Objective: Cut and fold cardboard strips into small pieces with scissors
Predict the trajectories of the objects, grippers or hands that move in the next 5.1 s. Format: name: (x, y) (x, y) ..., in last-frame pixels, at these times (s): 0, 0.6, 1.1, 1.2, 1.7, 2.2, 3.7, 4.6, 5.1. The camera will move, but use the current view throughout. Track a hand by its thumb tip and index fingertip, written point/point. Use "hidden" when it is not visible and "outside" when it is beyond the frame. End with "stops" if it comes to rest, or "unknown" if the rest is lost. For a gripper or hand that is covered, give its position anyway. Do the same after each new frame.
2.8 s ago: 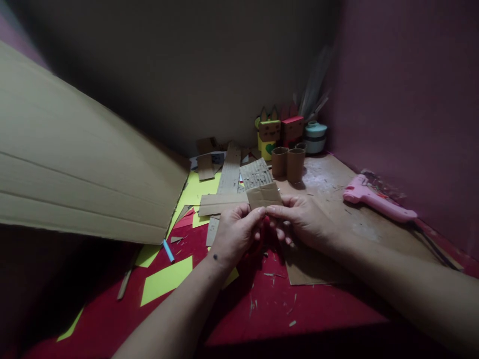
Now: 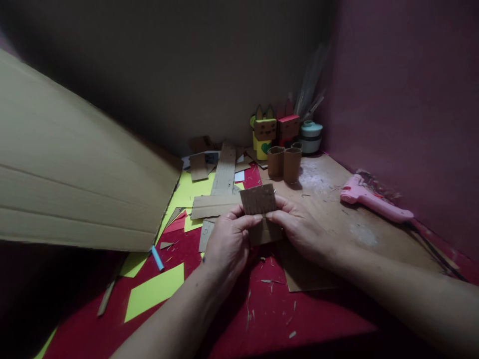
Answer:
small printed cardboard piece: (261, 213) (271, 221) (264, 230) (264, 227) (271, 222) (271, 230) (266, 236) stops
left hand: (265, 219)/(261, 203) (261, 217)/(261, 212) (253, 223)/(257, 220) (252, 221)/(260, 212) (268, 221)/(264, 221) (268, 227)/(268, 221) (265, 214)/(261, 226) (265, 216)/(258, 223) (266, 224)/(258, 232)
right hand: (264, 218)/(251, 207) (265, 214)/(275, 211) (263, 225)/(265, 213) (264, 223)/(268, 210) (268, 200)/(264, 205) (265, 214)/(260, 226) (262, 232)/(256, 242) (261, 219)/(254, 232) (265, 217)/(275, 233)

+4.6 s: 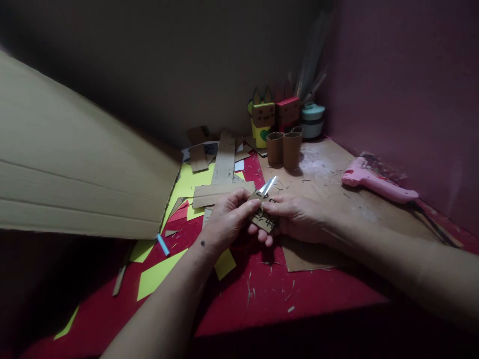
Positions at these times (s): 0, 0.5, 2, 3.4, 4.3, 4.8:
small printed cardboard piece: (264, 217) (266, 220) (273, 212) (259, 195) (254, 191) (262, 191)
left hand: (263, 202)/(256, 208) (264, 209)/(256, 217) (275, 220)/(276, 224) (251, 188)/(250, 214) (245, 187)/(244, 213) (258, 200)/(256, 213)
right hand: (259, 205)/(252, 217) (263, 202)/(273, 217) (260, 199)/(269, 203) (257, 203)/(258, 220) (259, 195)/(264, 216) (256, 206)/(262, 210)

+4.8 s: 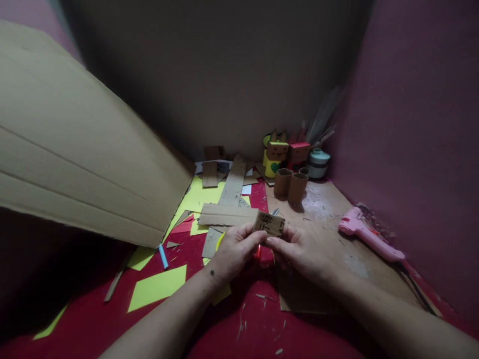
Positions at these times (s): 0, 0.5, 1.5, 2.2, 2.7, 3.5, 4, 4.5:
small printed cardboard piece: (270, 224) (266, 246) (269, 226) (267, 232) (263, 228) (271, 229) (267, 228) (268, 231)
left hand: (266, 232)/(261, 244) (264, 231)/(262, 245) (268, 237)/(270, 232) (262, 233)/(262, 234) (267, 235)/(267, 233) (272, 236)/(268, 236) (258, 222)/(258, 229) (258, 222)/(259, 216)
right hand: (264, 238)/(267, 243) (271, 237)/(268, 245) (271, 236)/(269, 244) (271, 241)/(258, 234) (268, 241)/(264, 246) (273, 223)/(267, 221) (271, 235)/(270, 213) (282, 235)/(279, 223)

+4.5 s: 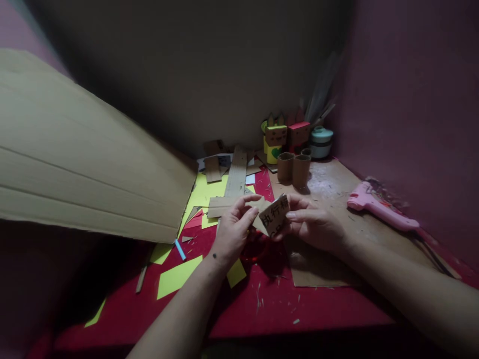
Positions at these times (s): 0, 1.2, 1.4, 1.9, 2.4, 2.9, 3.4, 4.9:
left hand: (262, 208)/(262, 202) (252, 209)/(258, 208) (252, 211)/(259, 205) (257, 214)/(265, 200) (259, 213)/(267, 201) (258, 208)/(265, 200) (272, 216)/(272, 206) (277, 226)/(275, 214)
right hand: (287, 217)/(283, 206) (281, 206)/(278, 210) (280, 206)/(278, 210) (279, 205)/(279, 210) (279, 206)/(277, 211) (277, 214)/(276, 202) (275, 213)/(273, 215) (278, 207)/(271, 206)

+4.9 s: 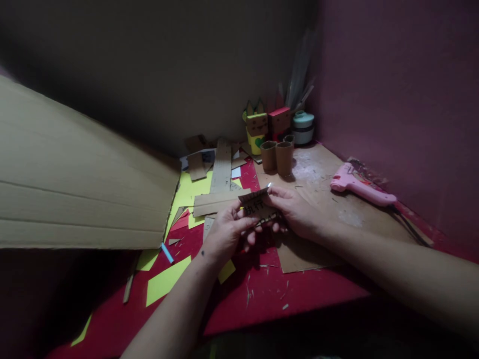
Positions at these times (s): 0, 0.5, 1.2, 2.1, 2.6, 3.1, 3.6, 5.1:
small printed cardboard piece: (257, 205) (258, 196) (257, 196) (248, 192) (251, 190) (251, 191) (250, 192) (246, 198)
left hand: (260, 218)/(258, 206) (255, 209)/(237, 196) (257, 210)/(245, 201) (251, 206)/(249, 205) (253, 206)/(255, 209) (255, 205)/(252, 212) (255, 204)/(250, 211) (250, 200)/(251, 211)
right hand: (260, 198)/(255, 198) (261, 196)/(263, 185) (260, 197)/(258, 187) (255, 204)/(259, 202) (254, 201)/(261, 205) (254, 203)/(267, 207) (254, 204)/(267, 207) (249, 210)/(264, 197)

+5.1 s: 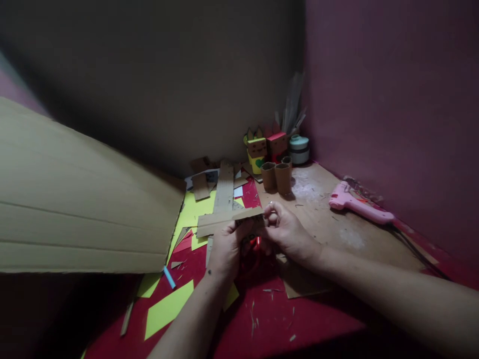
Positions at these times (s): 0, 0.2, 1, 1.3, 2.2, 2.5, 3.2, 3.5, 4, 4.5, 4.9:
small printed cardboard piece: (249, 218) (251, 220) (251, 220) (254, 220) (251, 221) (250, 220) (253, 230) (258, 233) (263, 231) (256, 230) (253, 228)
left hand: (253, 220)/(255, 231) (253, 221)/(253, 230) (250, 220)/(252, 240) (256, 229)/(250, 242) (255, 228)/(249, 242) unknown
right hand: (252, 231)/(266, 218) (253, 232)/(262, 216) (254, 235)/(252, 216) (255, 232)/(254, 212) (256, 233)/(251, 216) (256, 229)/(251, 216) (256, 245)/(245, 227) (255, 230)/(245, 227) (267, 223)/(261, 221) (259, 230)/(250, 217) (257, 227)/(248, 230)

